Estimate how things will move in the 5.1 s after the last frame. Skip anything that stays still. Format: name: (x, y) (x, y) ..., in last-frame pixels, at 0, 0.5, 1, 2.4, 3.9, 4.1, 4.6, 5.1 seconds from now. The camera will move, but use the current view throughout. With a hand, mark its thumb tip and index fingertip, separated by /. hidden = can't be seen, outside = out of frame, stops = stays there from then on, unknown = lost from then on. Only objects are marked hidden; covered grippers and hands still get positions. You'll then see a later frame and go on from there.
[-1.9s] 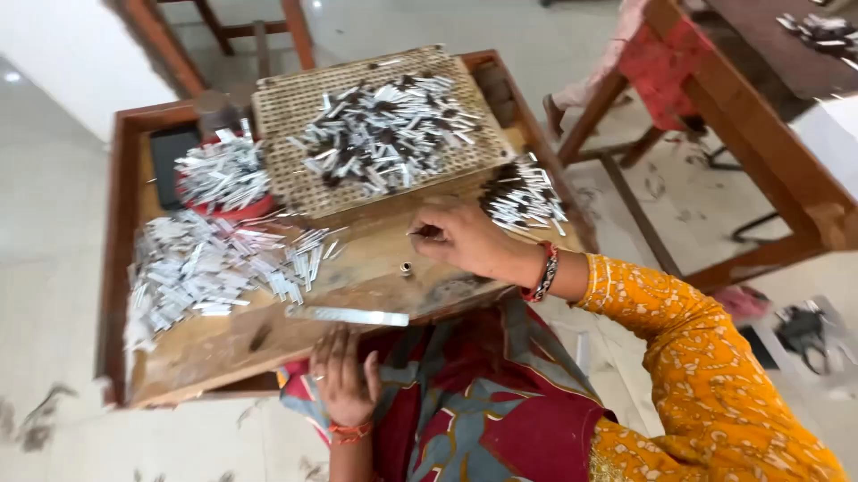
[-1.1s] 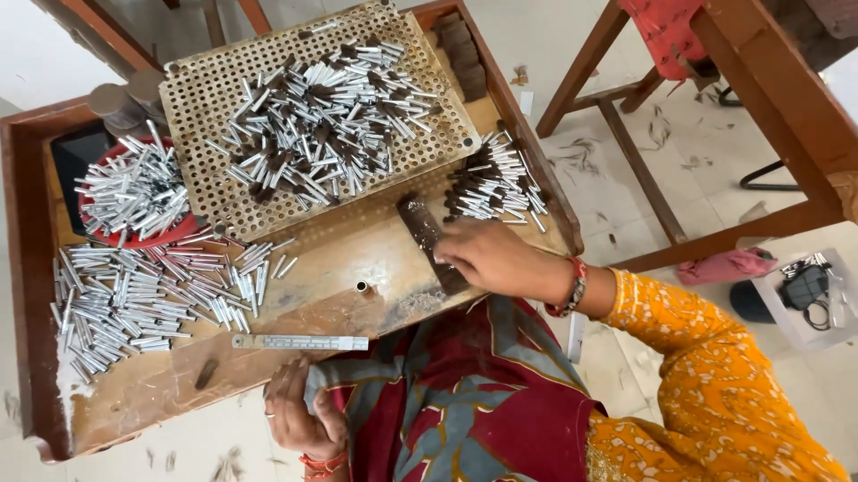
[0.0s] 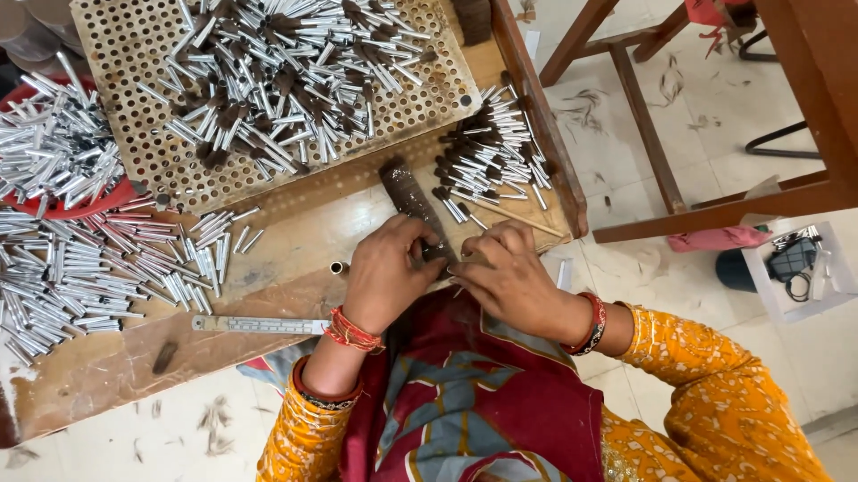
small brass cylindrical cup: (337, 268) (337, 268) (337, 268) (337, 268) (337, 268) (337, 268) (398, 310) (395, 311)
tuft of brown bristles: hidden hidden hidden (445, 311) (441, 303) (429, 293) (423, 291) (413, 299)
left hand: (440, 262)/(428, 242) (442, 266)/(430, 250) (437, 258)/(427, 242) (442, 315)/(438, 310) (363, 318)/(358, 311) (362, 287)/(335, 269) (398, 314)/(390, 301) (400, 316)/(392, 303)
right hand: (462, 285)/(455, 268) (463, 287)/(454, 275) (464, 290)/(461, 284) (474, 324)/(449, 301) (450, 307)/(449, 301) (440, 297)/(439, 293) (440, 292)/(431, 286) (431, 307)/(421, 295)

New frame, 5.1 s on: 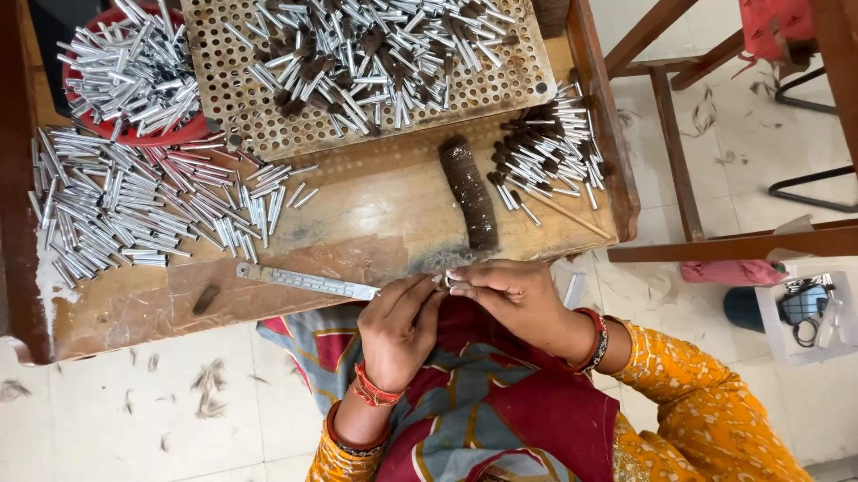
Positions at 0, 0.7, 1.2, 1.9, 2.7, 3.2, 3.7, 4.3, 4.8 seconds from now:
small brass cylindrical cup: (445, 281) (450, 290) (446, 273) (450, 274) (455, 263) stops
left hand: (436, 292)/(432, 277) (444, 302)/(425, 273) (414, 286)/(404, 259) (316, 225)/(314, 213) (397, 266)/(390, 256) (432, 279)/(423, 268) (438, 284)/(429, 273) (456, 279)/(436, 266) (440, 280)/(435, 264)
right hand: (466, 289)/(457, 275) (473, 310)/(456, 276) (459, 285)/(457, 263) (455, 283)/(452, 262) (452, 277)/(456, 259) (454, 277)/(456, 258) (455, 280)/(455, 258) (465, 280)/(457, 260) (458, 283)/(449, 252)

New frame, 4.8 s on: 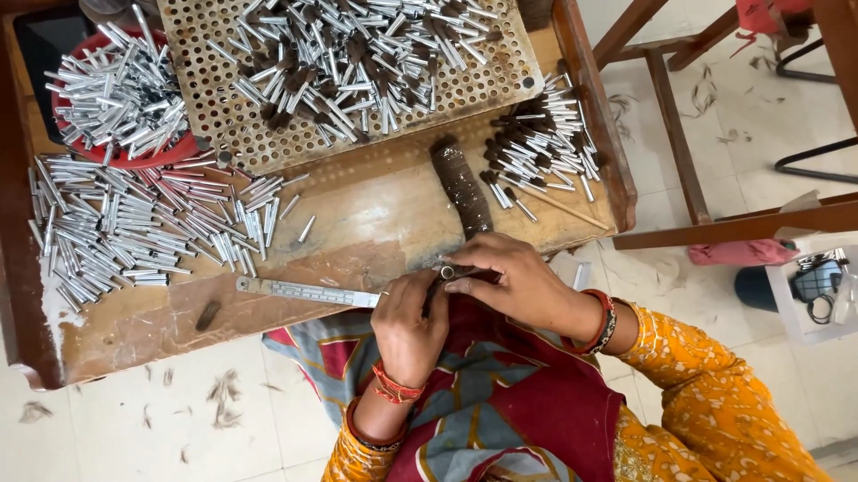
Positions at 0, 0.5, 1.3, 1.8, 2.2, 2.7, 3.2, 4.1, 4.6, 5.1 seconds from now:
silver metal ferrule tube: (306, 229) (306, 229) (306, 229) (306, 229) (306, 229) (306, 229) (354, 259) (447, 316) stops
tuft of brown bristles: (448, 272) (446, 270) (452, 307) (468, 312) (455, 320) (466, 322) (471, 317) (459, 321) (450, 314) (452, 316)
left hand: (440, 286)/(433, 272) (444, 286)/(433, 276) (448, 313)/(459, 312) (443, 319)/(446, 317) (456, 324)/(458, 320) (407, 302)/(411, 292) (372, 278)/(365, 253) (441, 314)/(439, 308) (434, 308)/(428, 303) (437, 313)/(431, 305)
right hand: (458, 288)/(446, 258) (451, 277)/(446, 269) (470, 308)/(462, 303) (493, 320)/(483, 312) (476, 335)/(460, 315) (480, 326)/(468, 320) (482, 318)/(474, 313) (476, 324)/(470, 314) (467, 321)/(457, 306) (467, 323)/(453, 303)

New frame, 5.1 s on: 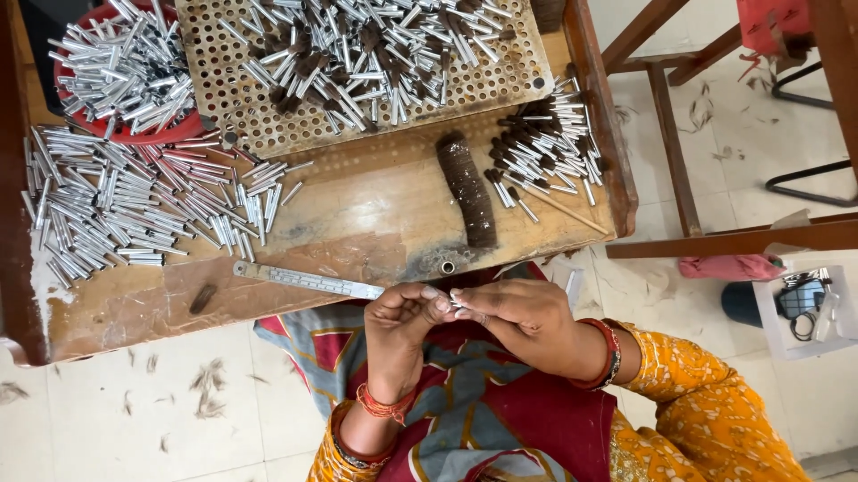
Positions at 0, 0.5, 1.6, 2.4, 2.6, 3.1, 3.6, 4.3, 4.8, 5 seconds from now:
thin wooden stick: (566, 212) (566, 212) (566, 212) (541, 209) (487, 276) (470, 282) (547, 195) (570, 198) stops
silver metal ferrule tube: (445, 305) (444, 301) (447, 300) (403, 265) (402, 262) (423, 272) (445, 266) (464, 277) (456, 282) (456, 294)
left hand: (440, 303)/(434, 294) (441, 306)/(433, 294) (436, 302)/(432, 296) (400, 271)/(399, 261) (399, 267)/(398, 256) (425, 276)/(417, 268) (447, 284)/(441, 273) (465, 297)/(460, 289) (460, 301)/(444, 283) (458, 311)/(438, 301)
right hand: (472, 314)/(460, 292) (474, 326)/(466, 290) (472, 314)/(467, 275) (556, 234)/(553, 212) (526, 288)/(509, 271) (511, 300)/(486, 285) (550, 217)/(550, 203) (471, 281)/(475, 276) (470, 294)/(468, 282) (467, 301)/(468, 292)

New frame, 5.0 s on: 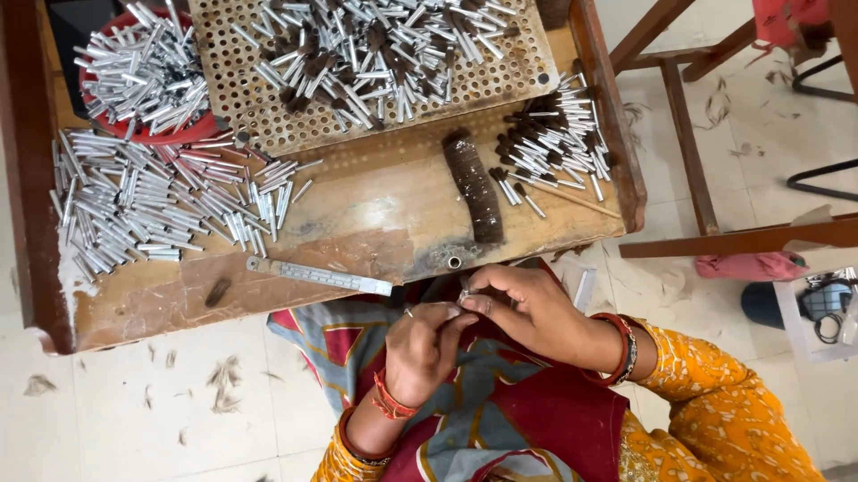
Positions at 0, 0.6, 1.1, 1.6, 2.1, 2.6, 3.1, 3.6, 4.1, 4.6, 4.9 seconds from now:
silver metal ferrule tube: (463, 299) (413, 296) (405, 295) (418, 290) hidden hidden hidden hidden hidden hidden hidden
tuft of brown bristles: hidden hidden hidden hidden hidden hidden hidden hidden (500, 248) (500, 285) (493, 300)
left hand: (465, 315)/(445, 306) (370, 302)/(358, 282) (367, 307)/(359, 285) (384, 303)/(368, 284) (467, 210)/(457, 163) (488, 227)/(485, 152) (491, 240)/(487, 149) (490, 236)/(497, 155) (491, 217)/(474, 147) (486, 305)/(478, 285) (488, 300)/(487, 302)
right hand: (474, 305)/(475, 296) (431, 309)/(415, 295) (419, 309)/(403, 294) (439, 301)/(425, 284) (541, 238)/(522, 219) (530, 260)/(505, 244) (508, 263)/(504, 248) (511, 271)/(508, 260) (520, 278)/(503, 255) (518, 302)/(511, 285) (508, 315)/(505, 296)

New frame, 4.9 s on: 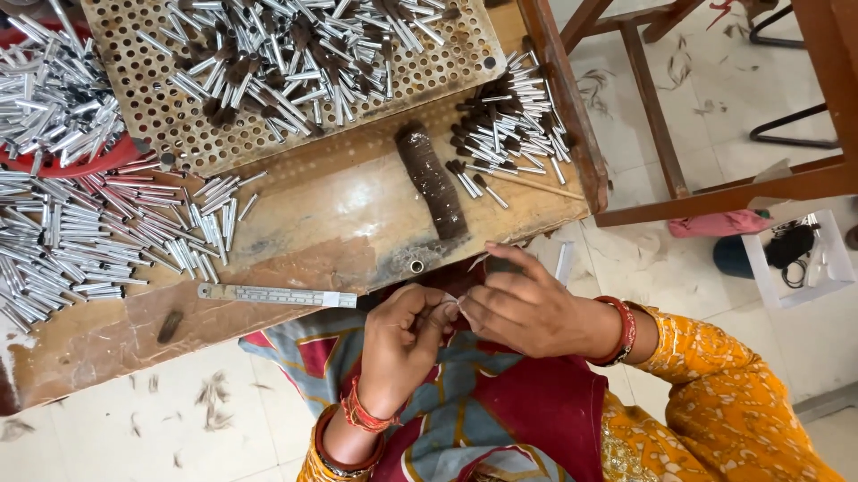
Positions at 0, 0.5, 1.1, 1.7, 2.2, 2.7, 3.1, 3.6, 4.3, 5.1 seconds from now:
small brass cylindrical cup: (416, 266) (416, 266) (425, 270) (427, 273) (428, 284) (431, 289) (433, 270) stops
tuft of brown bristles: (454, 305) (448, 309) (438, 264) (428, 270) (429, 280) (432, 285) (433, 266) stops
left hand: (450, 306)/(449, 307) (442, 313)/(446, 316) (418, 279)/(413, 262) (419, 284)/(414, 269) (427, 295)/(393, 263) (423, 301)/(397, 255) (284, 231)/(277, 221) (283, 225)/(283, 213) (362, 279)/(351, 276) (432, 280)/(410, 268)
right hand: (471, 320)/(465, 301) (467, 314)/(458, 305) (452, 268)/(445, 261) (439, 291)/(424, 255) (449, 303)/(427, 276) (446, 297)/(436, 276) (443, 280)/(435, 259) (438, 277)/(433, 258) (433, 276)/(430, 254) (451, 272)/(432, 252)

